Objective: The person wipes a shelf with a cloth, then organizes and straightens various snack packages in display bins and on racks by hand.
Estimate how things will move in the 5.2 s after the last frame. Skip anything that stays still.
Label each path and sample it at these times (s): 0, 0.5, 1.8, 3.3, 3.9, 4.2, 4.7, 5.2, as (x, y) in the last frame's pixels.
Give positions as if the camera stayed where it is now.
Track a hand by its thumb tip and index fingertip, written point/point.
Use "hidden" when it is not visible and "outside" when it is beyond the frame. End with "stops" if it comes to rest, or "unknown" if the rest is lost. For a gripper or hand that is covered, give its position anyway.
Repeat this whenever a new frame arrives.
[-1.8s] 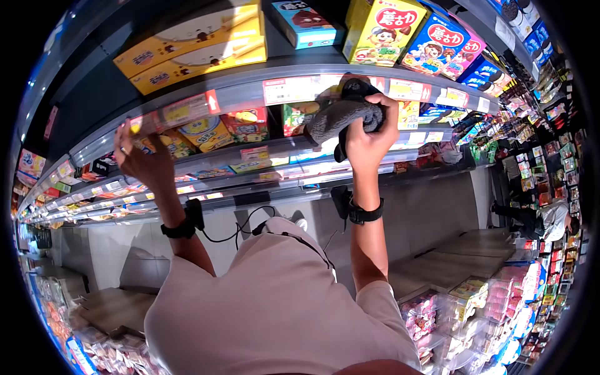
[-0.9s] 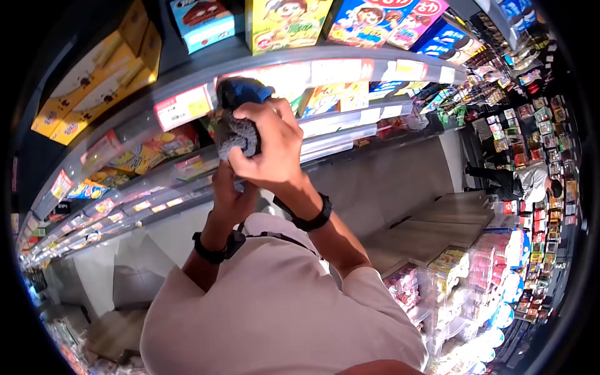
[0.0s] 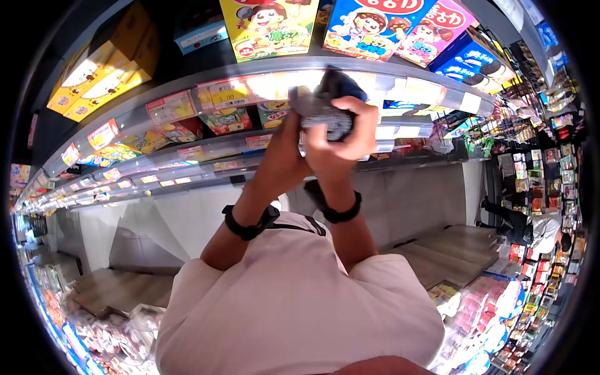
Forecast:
dark grey and blue cloth: (326, 103) (335, 101) (487, 128) (450, 270) (479, 302) (466, 303) stops
left hand: (319, 147)/(310, 108) (337, 139)/(336, 109) (466, 148)/(468, 134) (451, 263)/(453, 264) (480, 299)/(482, 304) (470, 301)/(466, 297) (469, 286)/(469, 300) (473, 291)/(467, 306)
right hand: (326, 114)/(339, 103) (328, 119)/(338, 112) (488, 132)/(496, 128) (461, 270)/(453, 274) (476, 295)/(475, 296) (470, 298)/(467, 306) (471, 298)/(469, 306) (444, 320)/(437, 324)

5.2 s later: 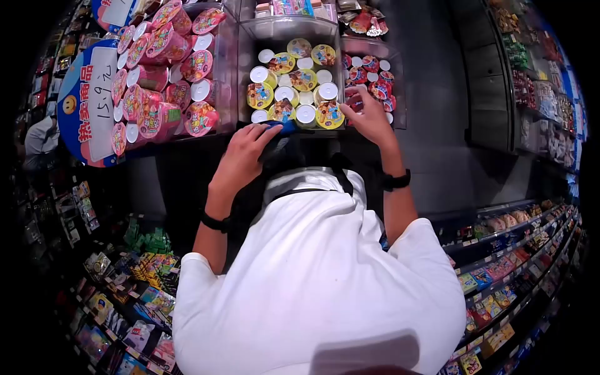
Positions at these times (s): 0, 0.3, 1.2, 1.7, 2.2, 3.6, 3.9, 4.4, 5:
dark grey and blue cloth: (277, 131) (315, 131) (308, 136) (328, 78) (336, 75) (331, 52) stops
yellow snack cup: (260, 95) (260, 95) (260, 95) (260, 95) (260, 95) (260, 95) (260, 95) (273, 54) (269, 63)
left hand: (259, 155)/(281, 126) (297, 147)/(322, 124) (286, 149)/(305, 126) (310, 89)/(296, 44) (299, 106)/(288, 77) (274, 75)/(258, 63) (271, 83)/(257, 63) (277, 64)/(254, 55) (274, 69)/(250, 60)
right hand: (341, 107)/(347, 94) (340, 114)/(342, 99) (340, 132)/(329, 111) (338, 106)/(331, 86) (351, 83)/(341, 63) (338, 57)/(329, 37) (336, 58)/(333, 41) stops

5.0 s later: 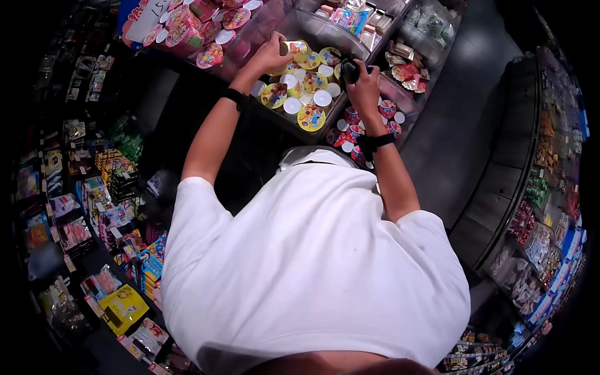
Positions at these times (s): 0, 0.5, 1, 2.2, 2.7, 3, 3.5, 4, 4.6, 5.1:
dark grey and blue cloth: (350, 72) (351, 72) (349, 72) (322, 72) (305, 72) (306, 75) (308, 83) (329, 85) (354, 82) (359, 63)
yellow snack cup: (294, 51) (292, 58) (305, 46) (303, 72) (300, 72) (298, 72) (295, 71) hidden hidden (286, 78)
left hand: (293, 56)/(281, 40) (295, 60)/(289, 48) (298, 56)/(307, 31) (303, 86)/(332, 52) (287, 65)/(290, 57) (285, 72)/(286, 52) (284, 74)/(288, 53) (287, 73)/(285, 59) (272, 83)/(291, 65) (271, 78)/(293, 68)
right hand: (348, 75)/(355, 61) (349, 75)/(355, 61) (347, 74)/(355, 60) (306, 80)/(319, 57) (301, 84)/(313, 59) (303, 87)/(313, 64) (305, 95)/(309, 71) (317, 88)/(332, 80) (342, 82)/(355, 70) (353, 61)/(366, 52)

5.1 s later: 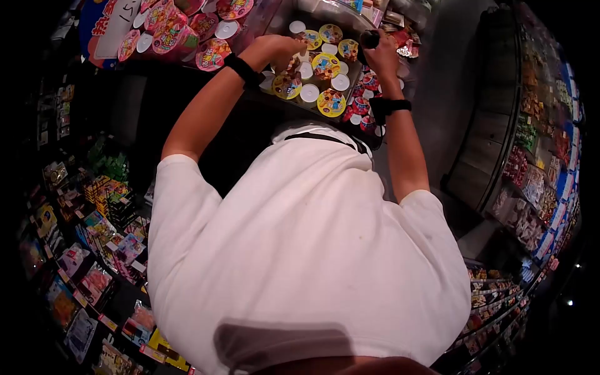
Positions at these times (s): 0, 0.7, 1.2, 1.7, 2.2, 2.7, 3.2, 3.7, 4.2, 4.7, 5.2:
dark grey and blue cloth: (368, 42) (366, 46) (369, 64) (374, 116) (412, 146) (411, 129) (416, 120) (427, 87) (425, 90) (424, 92) (426, 86)
yellow snack cup: (294, 64) (287, 62) (282, 60) (282, 60) (282, 60) (282, 60) hidden hidden hidden hidden hidden
left hand: (277, 65)/(299, 52) (301, 61)/(313, 41) (339, 137)/(348, 123) (380, 147)/(380, 135) (384, 157)/(389, 144) (391, 145)/(384, 136) (401, 106)/(386, 91) (394, 112)/(375, 99) (407, 119)/(390, 112) (407, 109)/(386, 101) (405, 120)/(385, 123)
right hand: (363, 40)/(374, 30) (362, 45)/(370, 36) (360, 61)/(371, 53) (377, 124)/(377, 106) (408, 152)/(416, 141) (414, 138)/(410, 121) (420, 121)/(413, 113) (428, 98)/(422, 92) (430, 100)/(420, 93) (428, 89)/(419, 89) (435, 81)/(424, 86)

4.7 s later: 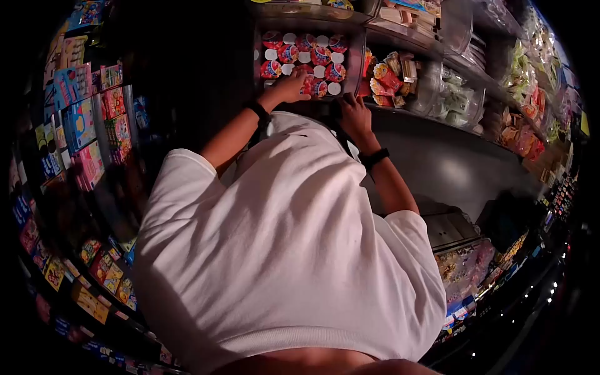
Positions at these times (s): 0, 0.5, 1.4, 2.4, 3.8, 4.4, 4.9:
dark grey and blue cloth: (339, 108) (348, 110) (333, 104) (329, 101) (359, 113) (357, 112) (354, 112)
red snack cup: (304, 86) (289, 87) (271, 86) (283, 88) (320, 87) stops
red snack cup: (319, 88) (319, 88) (319, 88) hidden (343, 89) stops
left hand: (309, 99)/(306, 73) (293, 95)/(278, 75) (285, 95)/(268, 78) (293, 92)/(274, 75) (319, 81)/(323, 78) (319, 90)/(317, 89) (322, 93)/(316, 81)
right hand: (345, 111)/(339, 99) (360, 119)/(347, 108) (313, 94)/(324, 84) (307, 97)/(317, 81) (340, 98)/(357, 90) (336, 99)/(355, 84) (337, 98)/(356, 83)

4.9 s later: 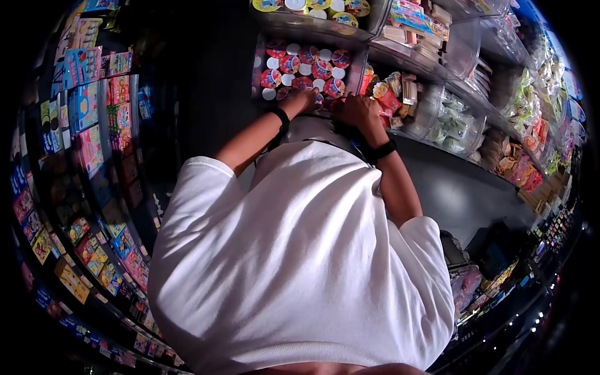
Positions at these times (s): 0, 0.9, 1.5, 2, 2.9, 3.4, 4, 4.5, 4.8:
dark grey and blue cloth: (347, 129) (340, 131) (339, 124) (332, 123) (328, 118) (327, 119) (347, 71) (351, 86) (365, 78)
red snack cup: (337, 106) (326, 105) (328, 102) (321, 98) (312, 102) (312, 102) (312, 102) hidden hidden
left hand: (319, 107)/(314, 94) (301, 96)/(307, 90) (316, 110)/(318, 98) (308, 93)/(309, 91) (297, 91)/(297, 89) (305, 89)/(303, 91) (339, 86)/(350, 66) (342, 95)/(353, 77) (358, 79)/(374, 69)
right hand: (331, 114)/(352, 101) (327, 106)/(338, 105) (323, 102)/(342, 99) (320, 98)/(330, 94) (319, 103)/(326, 96) (322, 97)/(325, 95) (342, 74)/(355, 66) (345, 90)/(358, 73) (350, 80)/(374, 67)

